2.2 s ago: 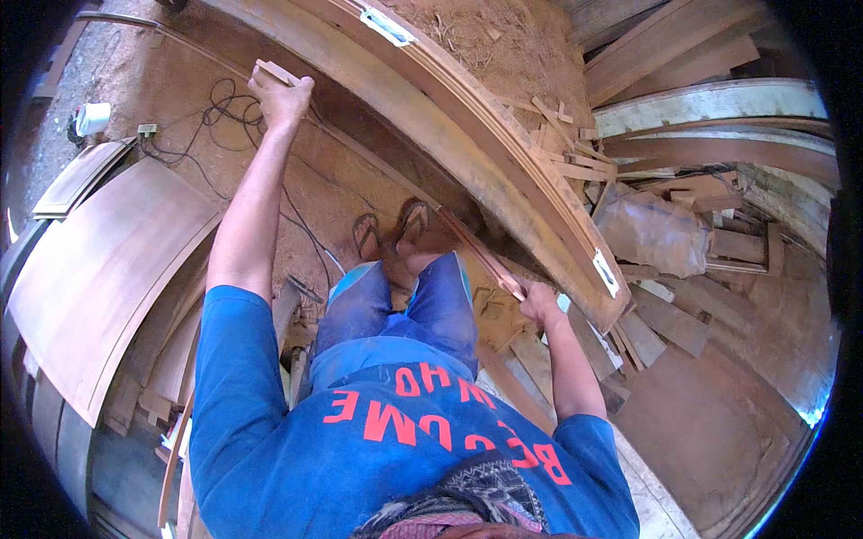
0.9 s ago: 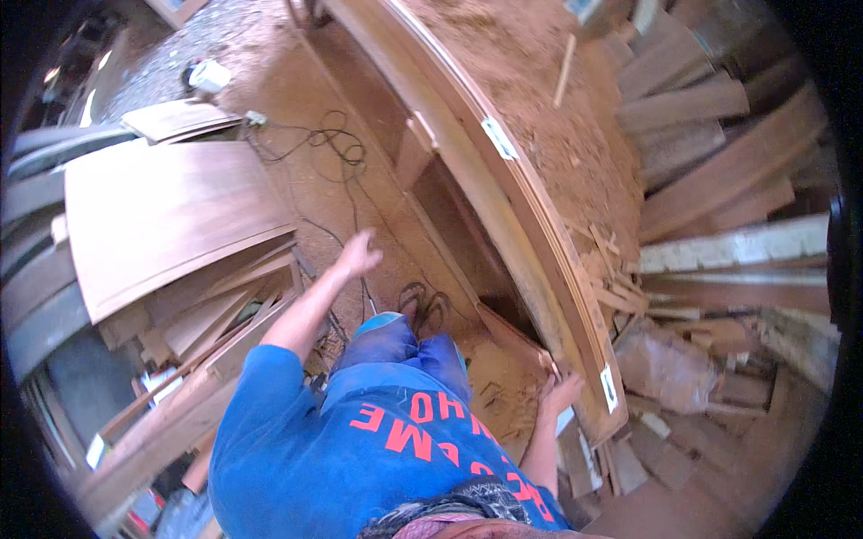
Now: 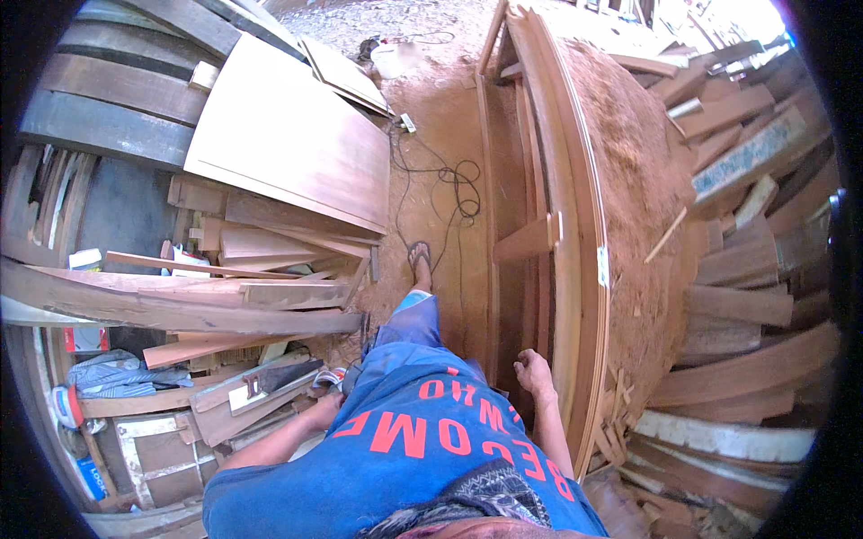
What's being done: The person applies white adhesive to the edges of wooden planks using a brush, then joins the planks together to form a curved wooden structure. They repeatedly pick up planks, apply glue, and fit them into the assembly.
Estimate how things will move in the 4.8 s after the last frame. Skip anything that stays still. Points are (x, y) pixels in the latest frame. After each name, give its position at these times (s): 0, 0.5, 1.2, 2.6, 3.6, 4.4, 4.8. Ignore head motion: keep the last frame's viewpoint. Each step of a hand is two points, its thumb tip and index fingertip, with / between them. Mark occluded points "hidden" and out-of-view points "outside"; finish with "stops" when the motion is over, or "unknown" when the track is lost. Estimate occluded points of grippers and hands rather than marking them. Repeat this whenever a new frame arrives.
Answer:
small wooden panel: (345, 75) (345, 75) (345, 75) (340, 81) (353, 62) (390, 56) (428, 101)
left hand: (362, 414)/(361, 403) (354, 319)/(355, 317) (350, 235)/(352, 236) (324, 93)/(314, 97) (355, 62)/(352, 67) (367, 21)/(365, 35) (404, 39)/(399, 51)
right hand: (517, 363)/(523, 355) (493, 287)/(495, 289) (510, 203)/(508, 205) (468, 129)/(470, 133) (464, 110)/(466, 114) (411, 83)/(415, 72) (432, 120)/(438, 112)

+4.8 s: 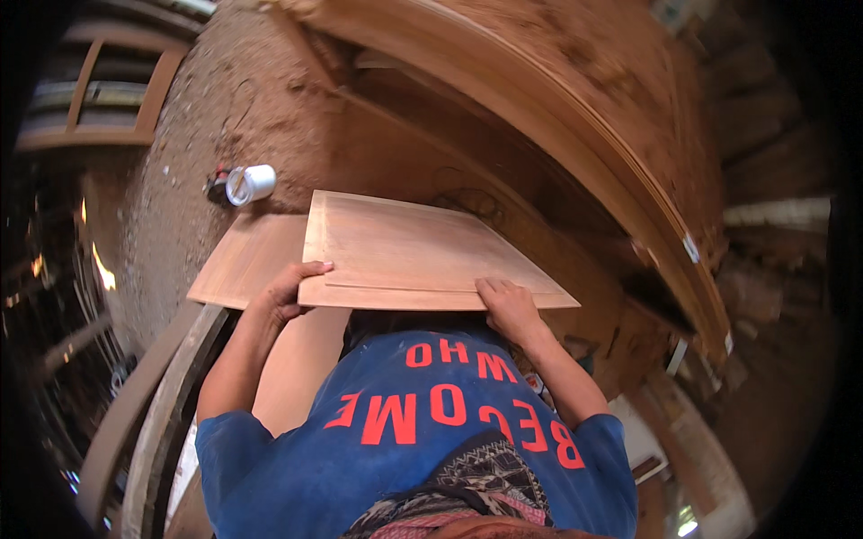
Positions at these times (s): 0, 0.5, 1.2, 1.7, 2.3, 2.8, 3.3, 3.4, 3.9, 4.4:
small wooden panel: (421, 253) (642, 344) (683, 366) (675, 355) (666, 324) (667, 314) stops
left hand: (329, 266)/(337, 270) (537, 261)/(531, 267) (627, 306)/(632, 299) (648, 290)/(646, 288) (636, 261)/(636, 260) (634, 261)/(632, 259) (640, 261)/(636, 258) stops
right hand: (493, 305)/(484, 288) (610, 368)/(612, 359) (665, 374)/(666, 370) (673, 351)/(674, 344) (668, 321)/(667, 313) (664, 312)/(666, 306) stops

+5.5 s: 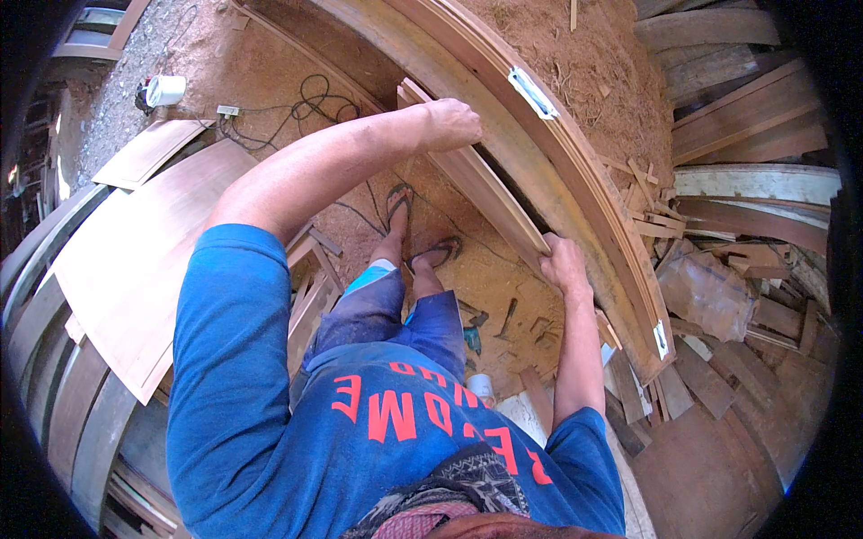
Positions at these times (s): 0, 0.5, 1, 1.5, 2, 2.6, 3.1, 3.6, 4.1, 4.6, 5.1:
small wooden panel: (488, 193) (486, 192) (476, 188) (465, 188) (516, 243) (506, 222) stops
short grooved wooden rail: (605, 327) (605, 327) (605, 327) (605, 327) (605, 327) (606, 342) (599, 347) (595, 349) (601, 343) stops
left hand: (456, 138)/(456, 136) (453, 137)/(453, 136) (433, 130)/(439, 126) (553, 287)/(562, 275) (548, 265)/(545, 256) (545, 260)/(548, 252) (551, 259)/(552, 250) (551, 260)/(555, 253) (552, 264)/(554, 257) stops
right hand: (547, 256)/(547, 247) (545, 254)/(546, 245) (534, 249)/(533, 240) (512, 230)/(514, 233) (524, 292)/(525, 281) (602, 334)/(604, 334) (609, 359)/(609, 357) (605, 362)/(604, 360) (612, 351)/(612, 350) (611, 351)/(612, 351) (609, 340)/(613, 340)

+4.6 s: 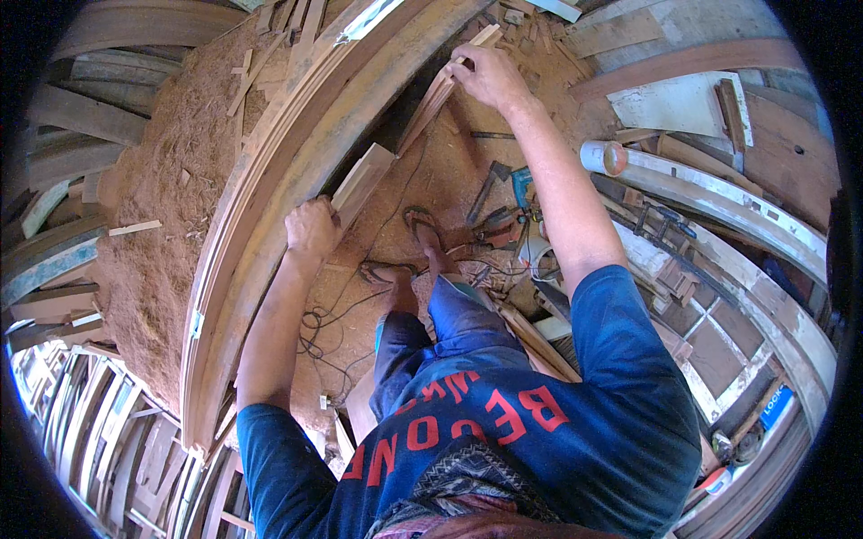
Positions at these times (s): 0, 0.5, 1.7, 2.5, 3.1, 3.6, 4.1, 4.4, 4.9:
small wooden panel: (347, 208) (347, 206) (322, 235) (322, 235) (316, 257) (311, 280) stops
large wooden panel: (361, 411) (361, 411) (361, 411) (361, 411) (361, 411) (361, 411) (361, 411) (361, 411) (416, 472)
short grooved wooden rail: (441, 89) (432, 93) (402, 99) (397, 128) (397, 128) (397, 128) hidden hidden hidden
left hand: (331, 215)/(325, 212) (338, 214)/(330, 209) (363, 311)/(350, 294) (428, 392)/(425, 387) (440, 398)/(438, 395) (400, 409)/(397, 405) (445, 464)/(445, 463) (468, 523)/(473, 530) (483, 517)/(488, 513)
right hand: (449, 67)/(456, 60) (423, 85)/(429, 70) (399, 140)/(387, 114) (251, 351)/(231, 347) (271, 294)/(268, 290) (271, 315)/(248, 314) (235, 349)/(231, 334) (235, 361)/(217, 353) (292, 332)/(287, 327)

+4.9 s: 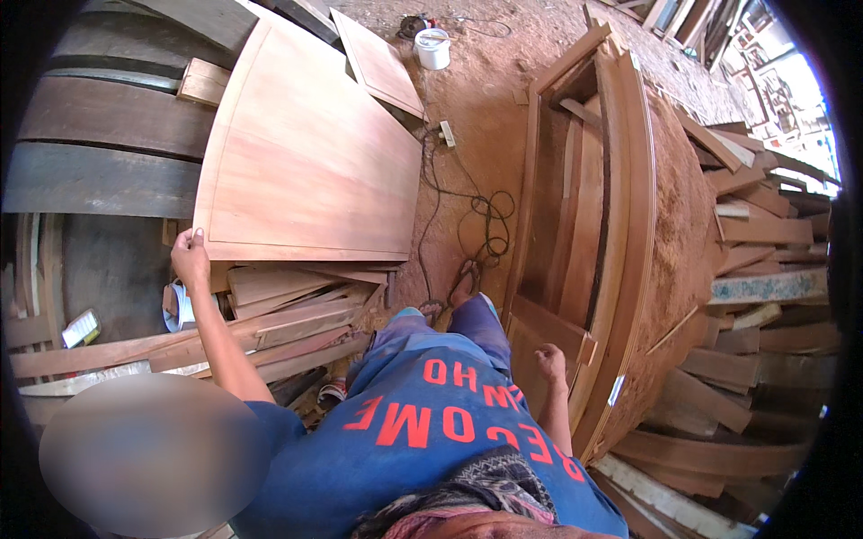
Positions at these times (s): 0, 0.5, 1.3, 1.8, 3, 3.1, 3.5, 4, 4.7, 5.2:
large wooden panel: (310, 159) (383, 117) (466, 66) (505, 79) (481, 95) (483, 98) (448, 76) (394, 74) (414, 67) (482, 108)
left hand: (198, 229)/(194, 231) (342, 123)/(332, 119) (423, 9)/(407, 7) (280, 77)/(274, 39) outside outside outside outside outside outside
right hand: (537, 350)/(541, 345) (467, 213)/(469, 171) (513, 55)/(519, 23) (562, 55)/(565, 38) (525, 58)/(527, 40) (517, 59)/(520, 35) (499, 69)/(520, 39) (464, 165)/(478, 155) (486, 149)/(490, 139) (534, 199)/(539, 197)

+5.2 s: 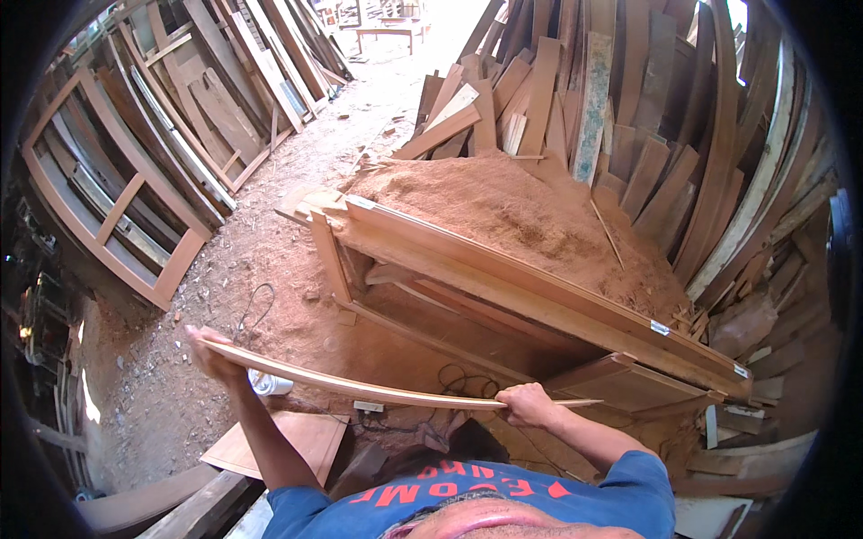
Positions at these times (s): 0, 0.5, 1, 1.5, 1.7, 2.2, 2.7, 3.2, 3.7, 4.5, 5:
large wooden panel: (371, 392) (455, 363) (466, 353) (435, 332) (421, 327) (396, 291) stops
left hand: (186, 336)/(214, 341) (319, 294)/(346, 308) (356, 277)/(377, 294) (337, 270)/(353, 281) (326, 268)/(340, 277) (316, 228)/(328, 241) (338, 245)/(340, 241) (328, 244)/(329, 241) stops
right hand: (509, 413)/(506, 405) (551, 405)/(550, 401) (546, 401)/(544, 393) (528, 375)/(525, 368) (515, 375)/(514, 371) (491, 339)/(491, 334) (482, 315)/(483, 311) (475, 316)/(478, 313) stops

